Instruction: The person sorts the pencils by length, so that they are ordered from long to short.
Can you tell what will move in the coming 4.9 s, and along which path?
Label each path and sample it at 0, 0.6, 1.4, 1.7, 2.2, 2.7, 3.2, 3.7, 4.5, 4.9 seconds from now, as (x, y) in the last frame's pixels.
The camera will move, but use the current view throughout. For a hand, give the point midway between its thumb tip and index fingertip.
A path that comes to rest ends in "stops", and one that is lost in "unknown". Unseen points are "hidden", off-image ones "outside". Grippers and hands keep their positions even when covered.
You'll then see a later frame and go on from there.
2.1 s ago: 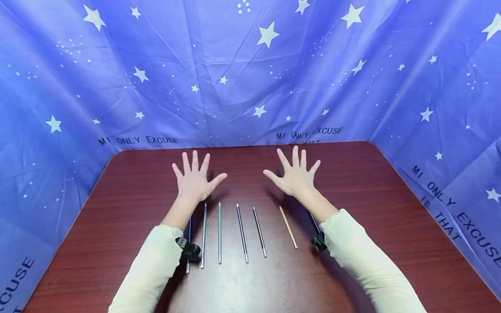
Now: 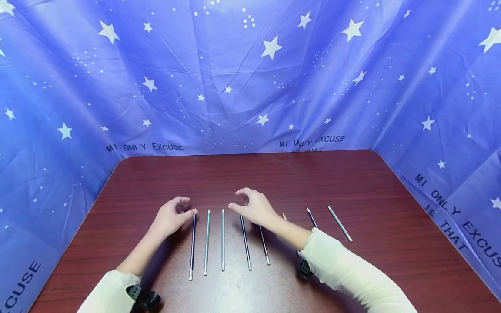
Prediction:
left hand: (194, 206) (197, 214) (197, 216) (197, 217) (198, 217) (199, 218) (195, 218) (193, 217) (193, 213) (195, 210)
right hand: (235, 201) (214, 217) (207, 221) (208, 223) (207, 226) (207, 230) (208, 229) (210, 226) stops

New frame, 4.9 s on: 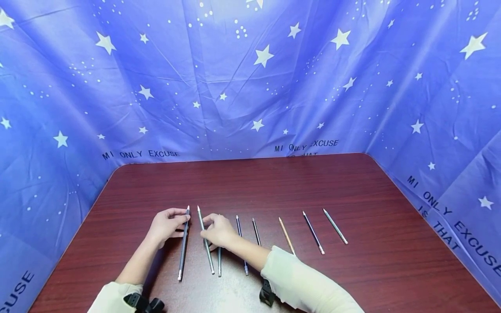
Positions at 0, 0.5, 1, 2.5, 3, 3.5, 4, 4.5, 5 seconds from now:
dark blue pencil: (184, 243) (189, 240) (193, 236) (207, 228) (210, 226) (212, 220) (215, 211) (214, 199) (208, 186)
teal pencil: (206, 239) (207, 235) (212, 231) (232, 222) (238, 220) (243, 217) (246, 217) stops
left hand: (191, 215) (192, 212) (196, 209) (210, 201) (213, 199) (216, 195) (218, 187) (215, 176) (209, 165)
right hand: (204, 230) (205, 224) (210, 222) (232, 210) (238, 209) (243, 207) (245, 206) (247, 205) (250, 204)

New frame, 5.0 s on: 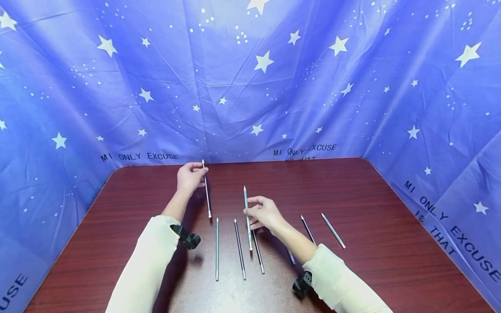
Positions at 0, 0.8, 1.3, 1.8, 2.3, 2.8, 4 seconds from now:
dark blue pencil: (207, 189) (203, 194) (205, 197) stops
teal pencil: (247, 218) (251, 218) (252, 218) (252, 217) (254, 215) (253, 208) (240, 196)
left hand: (208, 167) (206, 176) (207, 180) (208, 181) (209, 183) (210, 186) (210, 188)
right hand: (248, 207) (252, 208) (253, 208) (253, 208) (254, 205) (253, 199) (241, 187)

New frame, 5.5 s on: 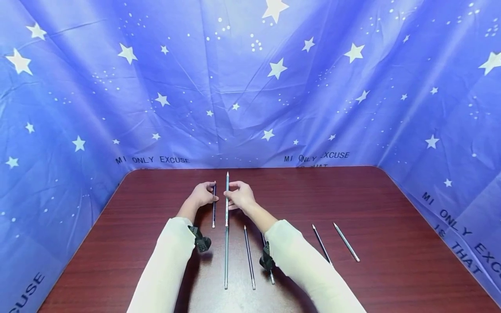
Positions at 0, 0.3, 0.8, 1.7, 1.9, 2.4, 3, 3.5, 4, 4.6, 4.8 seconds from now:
right hand: (229, 189) (227, 190) (225, 194) (223, 196) (223, 197) (222, 197) (223, 197) (227, 195) (229, 195) (234, 198) (236, 200)

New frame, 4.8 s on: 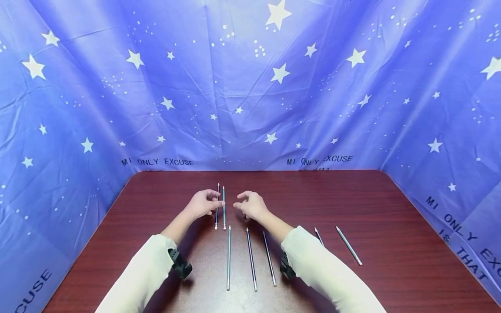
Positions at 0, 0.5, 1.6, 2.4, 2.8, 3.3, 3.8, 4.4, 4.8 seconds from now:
left hand: (225, 200) (227, 206) (231, 236) (234, 241) (235, 241) (236, 243) (234, 242) stops
right hand: (239, 202) (242, 208) (249, 239) (249, 241) (248, 242) stops

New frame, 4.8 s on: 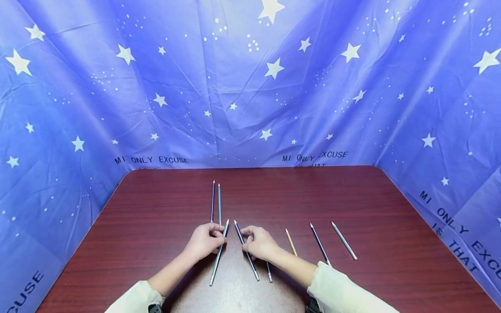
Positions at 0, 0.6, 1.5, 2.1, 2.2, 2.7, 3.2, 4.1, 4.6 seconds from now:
teal pencil: (220, 252) (223, 249) (231, 243) (233, 242) (233, 242) (236, 238) (235, 235) (235, 225) (232, 218)
dark blue pencil: (247, 250) (247, 245) (256, 239) (257, 237) stops
left hand: (228, 237) (227, 233) (234, 226) (237, 225) (237, 225) (239, 222) (237, 219) (238, 209) (235, 202)
right hand: (244, 242) (245, 237) (255, 230) (257, 228) stops

